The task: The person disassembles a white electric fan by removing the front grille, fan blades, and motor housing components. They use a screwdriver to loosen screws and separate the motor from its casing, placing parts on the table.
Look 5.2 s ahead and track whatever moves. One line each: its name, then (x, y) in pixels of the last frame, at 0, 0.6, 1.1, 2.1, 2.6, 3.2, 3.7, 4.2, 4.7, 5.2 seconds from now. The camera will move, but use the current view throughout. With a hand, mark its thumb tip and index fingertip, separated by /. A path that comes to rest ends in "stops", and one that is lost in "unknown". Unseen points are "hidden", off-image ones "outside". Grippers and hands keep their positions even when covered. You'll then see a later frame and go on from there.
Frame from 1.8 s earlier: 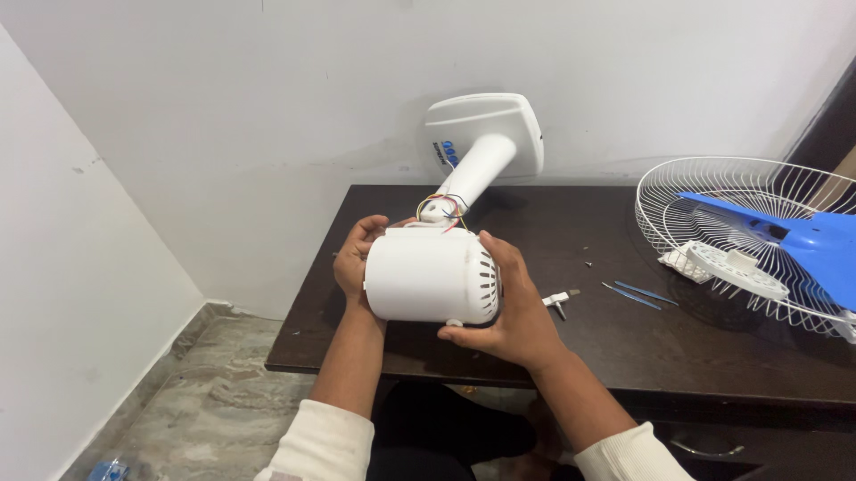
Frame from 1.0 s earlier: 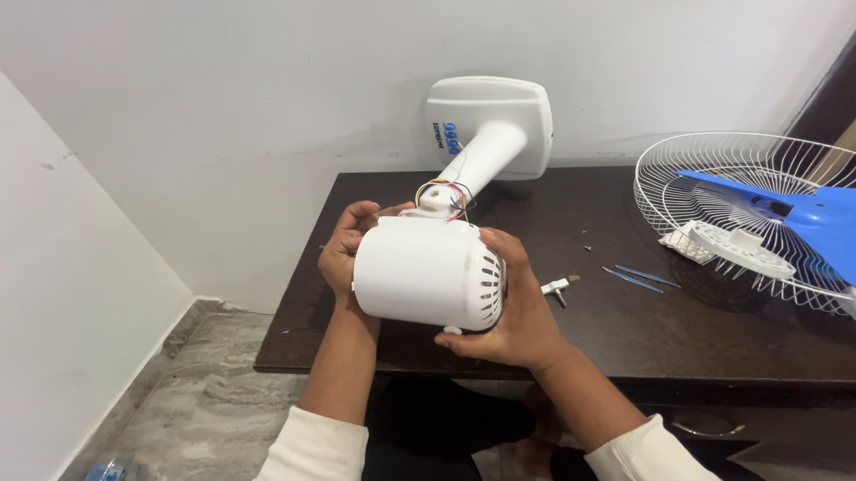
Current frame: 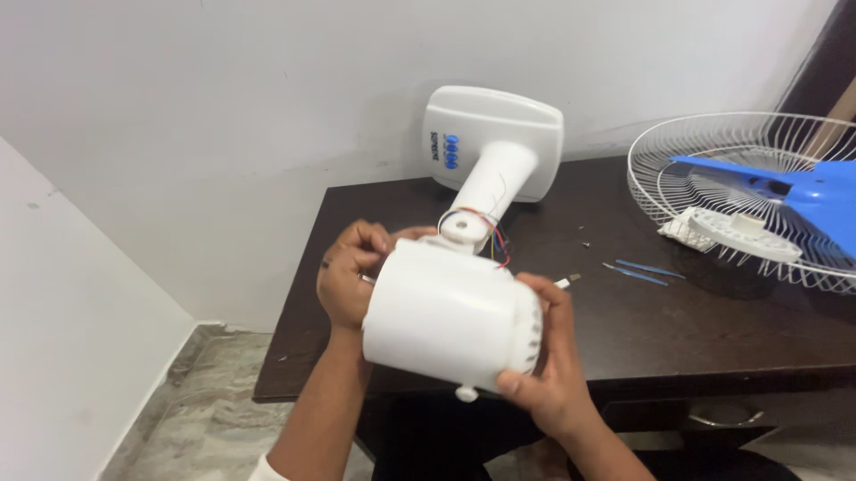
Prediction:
white plastic motor housing: (449, 318) (589, 322) (644, 362) (661, 365) (657, 347) (619, 364) (529, 382) (775, 308) (765, 151) (739, 176)
white fan stand with motor: (477, 203) (619, 168) (563, 127) (649, 248) (636, 232) (619, 195) (507, 187) (431, 193) (438, 228) (415, 241)
left hand: (378, 260)/(384, 260) (610, 109)/(605, 134) (767, 157)/(740, 133) (737, 141)/(723, 144) (715, 119)/(705, 122) (674, 72)/(673, 70) (366, 127)/(387, 116) (271, 256)/(275, 247) (332, 322)/(329, 312) (248, 336)/(224, 339)
right hand: (498, 373)/(524, 276) (540, 406)/(632, 287) (576, 463)/(614, 290) (625, 460)/(597, 337) (610, 424)/(644, 289) (523, 411)/(642, 296) (490, 432)/(594, 351) (651, 345)/(772, 261) (733, 205)/(812, 121) (741, 212)/(783, 121)

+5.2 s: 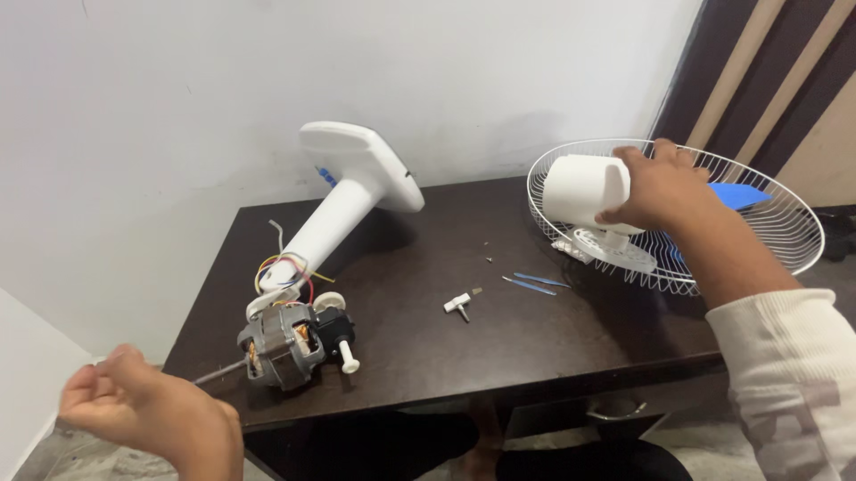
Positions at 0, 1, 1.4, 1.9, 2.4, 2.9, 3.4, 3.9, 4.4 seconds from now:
white fan stand with motor: (308, 249) (308, 249) (308, 249) (320, 242) (333, 252) (333, 253) (321, 258) stops
thin blue screwdriver: (530, 286) (530, 286) (530, 286) (527, 290) (545, 349) (544, 388) (386, 375) (400, 347) hidden
left hand: (126, 360)/(98, 364) outside (340, 374)/(320, 333) (337, 324)/(338, 278) (367, 328)/(360, 283) (359, 329)/(360, 291) (356, 316)/(346, 294) stops
right hand: (601, 222)/(626, 147) (471, 222)/(484, 203) (518, 370)/(524, 344) (540, 322)/(538, 292) (546, 375)/(552, 342) (556, 388)/(551, 380) (398, 373)/(396, 361) (415, 340)/(403, 340) (415, 336)/(408, 338)

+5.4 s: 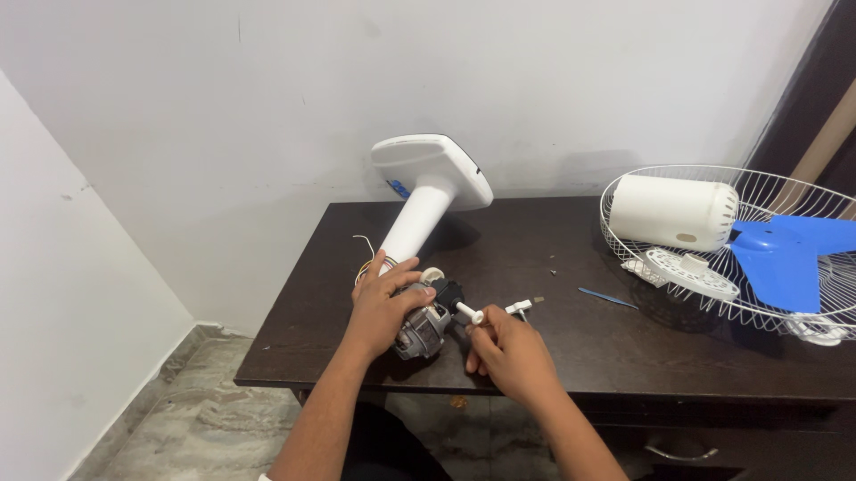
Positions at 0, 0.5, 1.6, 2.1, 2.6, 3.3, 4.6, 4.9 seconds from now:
left hand: (429, 293)/(426, 282) (428, 291)/(424, 278) (425, 295)/(423, 280) (420, 295)/(421, 264) stops
right hand: (472, 328)/(474, 342) (473, 320)/(474, 333) (472, 325)/(473, 335) (472, 324)/(475, 335) (472, 326)/(480, 340) (474, 324)/(478, 338) (469, 321)/(482, 330) (484, 322)/(479, 325)

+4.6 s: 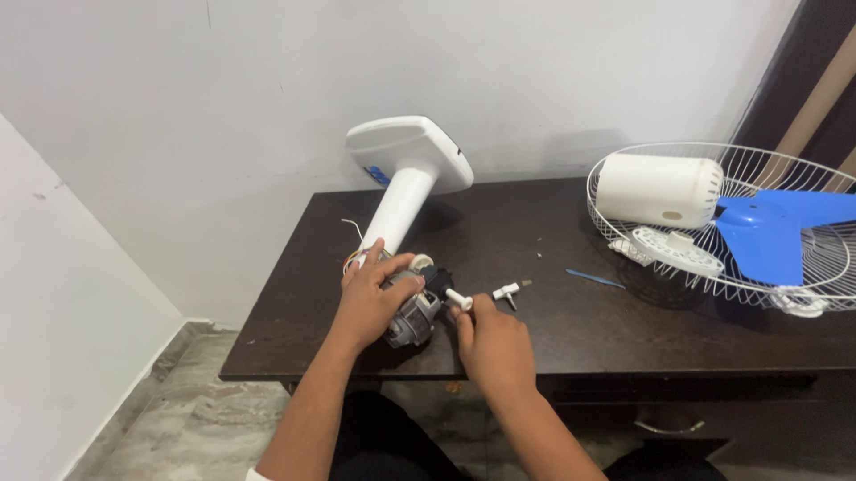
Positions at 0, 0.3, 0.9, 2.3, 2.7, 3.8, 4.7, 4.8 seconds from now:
right hand: (456, 309)/(470, 317) (471, 309)/(466, 311) (474, 304)/(463, 306) (465, 310)/(452, 320) (461, 305)/(451, 317) (452, 306)/(443, 310) (466, 303)/(457, 306) (466, 304)/(462, 305)

